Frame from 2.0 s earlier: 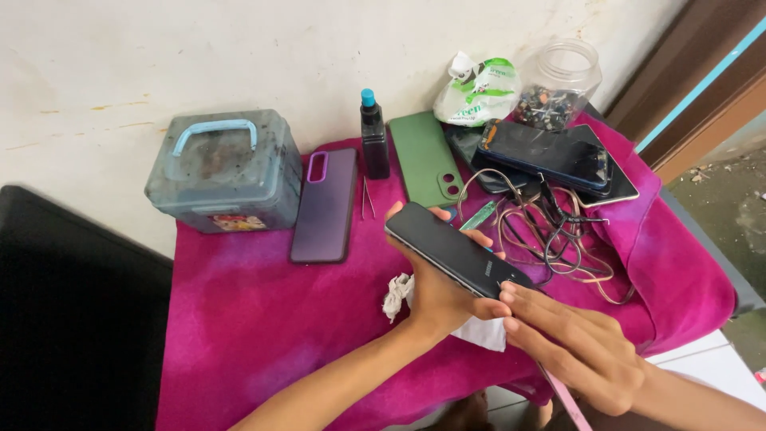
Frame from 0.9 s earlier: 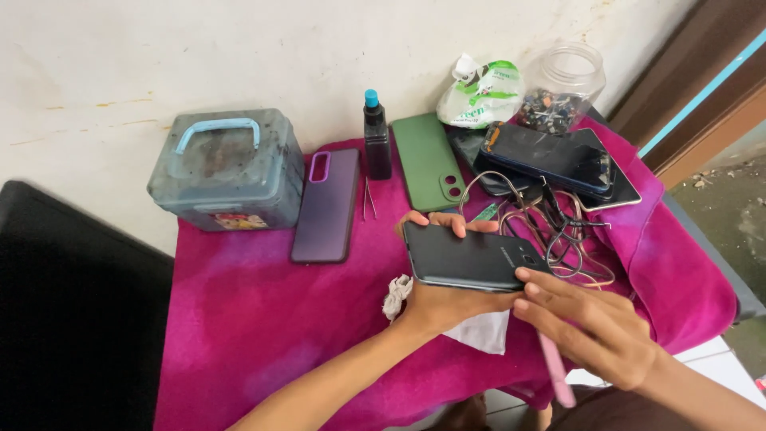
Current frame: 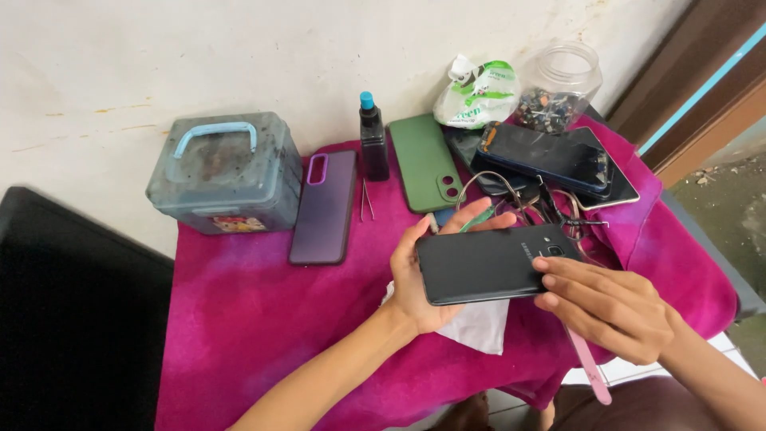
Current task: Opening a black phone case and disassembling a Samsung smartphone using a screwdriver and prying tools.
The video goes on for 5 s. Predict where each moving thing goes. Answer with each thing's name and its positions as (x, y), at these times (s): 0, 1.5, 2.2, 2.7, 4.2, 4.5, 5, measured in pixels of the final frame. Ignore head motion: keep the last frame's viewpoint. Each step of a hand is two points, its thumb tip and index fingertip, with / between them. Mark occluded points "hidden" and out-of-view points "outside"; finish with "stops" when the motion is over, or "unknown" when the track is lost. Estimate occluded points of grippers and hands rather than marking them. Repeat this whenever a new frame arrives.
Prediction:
black Samsung smartphone: (496, 263) (489, 248) (490, 251) (481, 236) (489, 249) (484, 245) (483, 244)
black phone back cover: (496, 263) (489, 248) (490, 251) (481, 236) (489, 249) (484, 244) (483, 243)
pink tweezers: (582, 350) (576, 310) (581, 309) (569, 253) (578, 271) (609, 273) (612, 289)
left hand: (430, 215)/(489, 203) (428, 222)/(482, 212) (419, 220)/(488, 211) (433, 238)/(466, 204) (417, 223)/(473, 218) (410, 218)/(469, 215) (409, 217)/(467, 214)
right hand: (563, 317)/(546, 297) (571, 303)/(540, 281) (566, 305)/(549, 278) (563, 256)/(559, 243) (565, 279)/(566, 270) (591, 278)/(596, 274) (593, 289)/(597, 289)

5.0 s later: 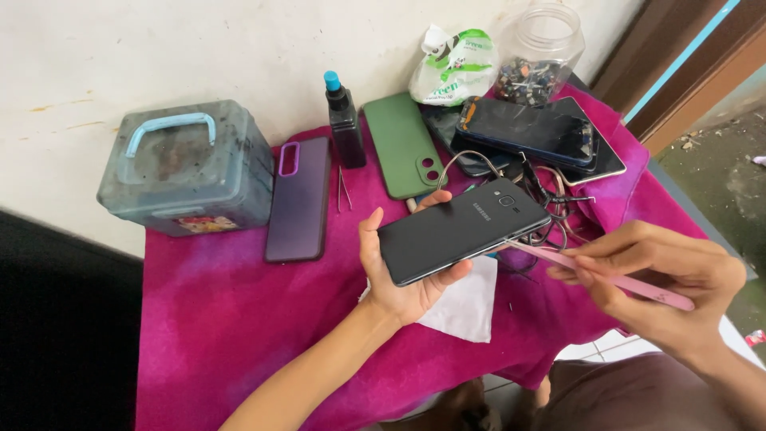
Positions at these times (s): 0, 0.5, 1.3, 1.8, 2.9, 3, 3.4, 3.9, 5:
black Samsung smartphone: (462, 231) (464, 230) (480, 244) (476, 245) (474, 243) (475, 244) (482, 251) (473, 244) (475, 238)
black phone back cover: (462, 230) (464, 229) (480, 244) (476, 245) (474, 243) (475, 244) (482, 251) (473, 244) (475, 238)
pink tweezers: (598, 273) (554, 304) (555, 284) (534, 286) (534, 281) (534, 281) (543, 297) (515, 297) (519, 272)
left hand: (382, 207)/(445, 200) (386, 208)/(448, 198) (418, 235)/(468, 207) (429, 243)/(471, 201) (427, 239)/(463, 205) (424, 232)/(462, 203) (407, 206)/(480, 201) (407, 218)/(462, 203) (484, 316)/(465, 213)
right hand: (578, 273)/(583, 274) (547, 314)/(534, 277) (543, 290)/(566, 302) (512, 288)/(524, 281) (518, 282)/(524, 278) (515, 282)/(525, 279) (526, 303)/(530, 296) (499, 303)/(506, 302) (517, 286)/(514, 285)

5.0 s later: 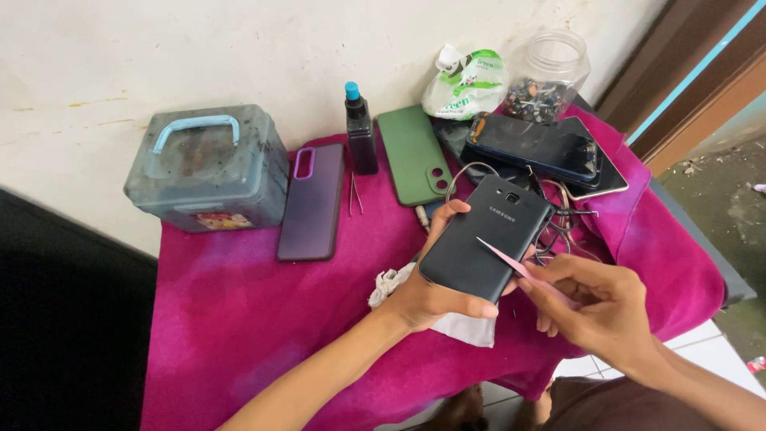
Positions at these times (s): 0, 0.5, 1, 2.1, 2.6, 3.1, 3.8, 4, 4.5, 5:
black Samsung smartphone: (486, 239) (483, 241) (483, 241) (472, 234) (477, 237) (476, 239) (447, 215) (436, 213) (421, 198) (387, 174)
black phone back cover: (486, 239) (483, 241) (483, 241) (471, 234) (484, 235) (500, 233) (606, 222) (635, 195) (541, 164) (443, 302)
pink tweezers: (527, 274) (530, 271) (519, 297) (487, 309) (526, 279) (513, 319) (654, 291) (642, 267) (611, 209) (487, 309)
left hand: (493, 312)/(477, 216) (495, 313)/(473, 218) (496, 315)/(475, 215) (446, 225)/(501, 219) (486, 269)/(476, 198) (481, 253)/(488, 201) (439, 225)/(445, 174) (429, 217)/(438, 178) (404, 193)/(431, 170) (341, 178)/(419, 122)
right hand: (524, 287)/(522, 287) (525, 284)/(528, 287) (516, 310)/(514, 302) (491, 329)/(493, 312) (492, 346)/(515, 255) (485, 329)/(491, 263) (627, 284)/(652, 248) (665, 248)/(693, 218) (577, 225)/(586, 184) (473, 325)/(447, 280)

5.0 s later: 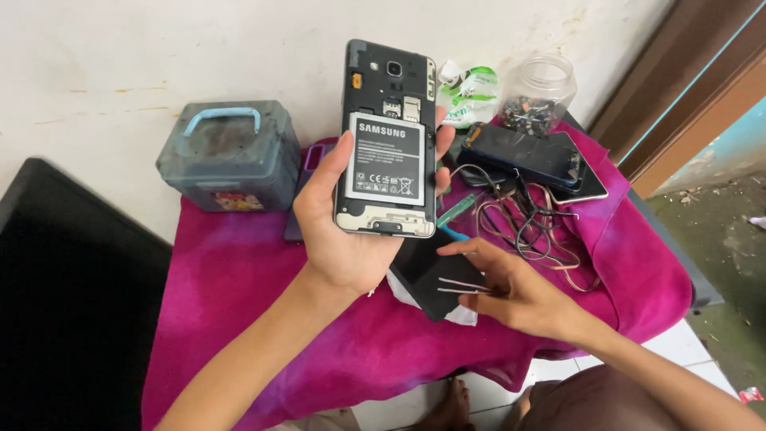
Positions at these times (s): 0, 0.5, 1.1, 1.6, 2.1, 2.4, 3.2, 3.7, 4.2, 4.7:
black Samsung smartphone: (387, 139) (392, 187) (374, 202) (371, 203) (372, 203) (366, 204) (370, 205) (370, 206) (372, 204) (355, 200)
black phone back cover: (431, 273) (408, 300) (415, 285) stops
pink tweezers: (472, 289) (428, 282) (420, 250) (522, 166) (486, 190) (476, 230) (377, 257) stops
white cloth: (407, 293) (407, 293) (460, 282) (505, 197) (519, 186) (500, 202) stops
left hand: (350, 136)/(415, 102) (366, 182)/(419, 162) (351, 198)/(374, 170) (343, 197)/(390, 178) (339, 199)/(394, 178) (320, 191)/(389, 179) (316, 187)/(372, 174) (312, 187)/(373, 175) (317, 186)/(373, 175) (292, 187)/(376, 175)
right hand: (457, 298)/(437, 257) (429, 289)/(420, 255) (459, 258)/(444, 244) (547, 182)/(538, 170) (547, 196)/(535, 154) (506, 231)/(500, 218) (440, 201)/(441, 182) (431, 201)/(435, 186) (464, 251)/(470, 234) (494, 246)/(475, 219)

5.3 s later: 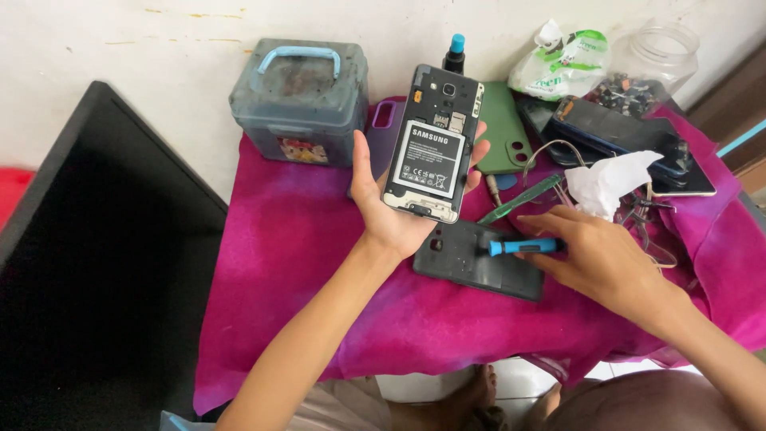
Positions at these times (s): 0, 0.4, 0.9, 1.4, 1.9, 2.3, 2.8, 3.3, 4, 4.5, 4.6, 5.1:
black Samsung smartphone: (434, 144) (423, 134) (425, 139) (417, 138) (416, 136) (426, 143) (458, 162) (479, 179) stops
black phone back cover: (479, 260) (486, 243) (425, 272) (425, 272) (425, 272) (440, 246) (472, 253) stops
blue screwdriver: (529, 247) (535, 213) (476, 242) (483, 217) (457, 259) (470, 268) (553, 238) (592, 171) (644, 203) (637, 211) stops
green toothbrush: (517, 201) (517, 201) (517, 201) (518, 199) (544, 169) stops
left hand: (358, 131)/(458, 117) (341, 125)/(447, 106) (344, 127)/(448, 110) (340, 129)/(439, 110) (338, 127)/(438, 107) (392, 140)/(454, 119) (422, 156)/(487, 144) (443, 190)/(510, 167) (448, 194)/(505, 157) (449, 197)/(503, 154) stops
right hand: (524, 257)/(520, 223) (524, 243)/(537, 254) (459, 260)/(452, 259) (480, 231)/(483, 218) (438, 316)/(461, 261) (484, 292)/(480, 265) (527, 246)/(553, 244) (592, 169)/(563, 179) (633, 207)/(675, 201) (621, 212)/(666, 206) stops

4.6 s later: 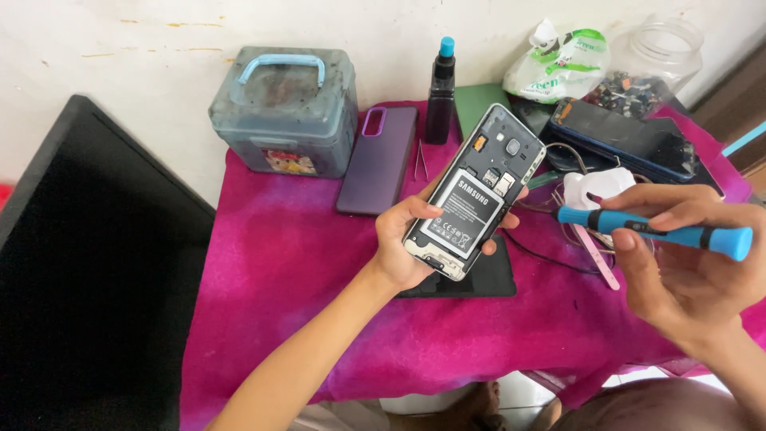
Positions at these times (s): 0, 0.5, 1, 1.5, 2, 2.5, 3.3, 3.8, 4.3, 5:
black Samsung smartphone: (474, 192) (476, 194) (474, 191) (476, 191) (478, 191) (484, 190) (486, 192) (488, 196) stops
blue screwdriver: (644, 226) (647, 227) (642, 229) (635, 229) (641, 219) (636, 228) (618, 244) (631, 248) stops
left hand: (439, 211)/(496, 163) (441, 213)/(494, 159) (442, 214)/(496, 160) (445, 215)/(491, 155) (450, 223)/(483, 147) (457, 239)/(491, 144) (458, 240)/(495, 149) (460, 242)/(496, 150) (458, 238)/(495, 148) (462, 242)/(500, 152)
right hand: (625, 228)/(676, 223) (625, 229)/(678, 222) (619, 227)/(671, 224) (609, 230)/(655, 223) (619, 229)/(657, 204) (609, 225)/(608, 216) (591, 266)/(608, 228) (610, 267)/(611, 214) (625, 251)/(626, 199) (618, 253)/(620, 206)

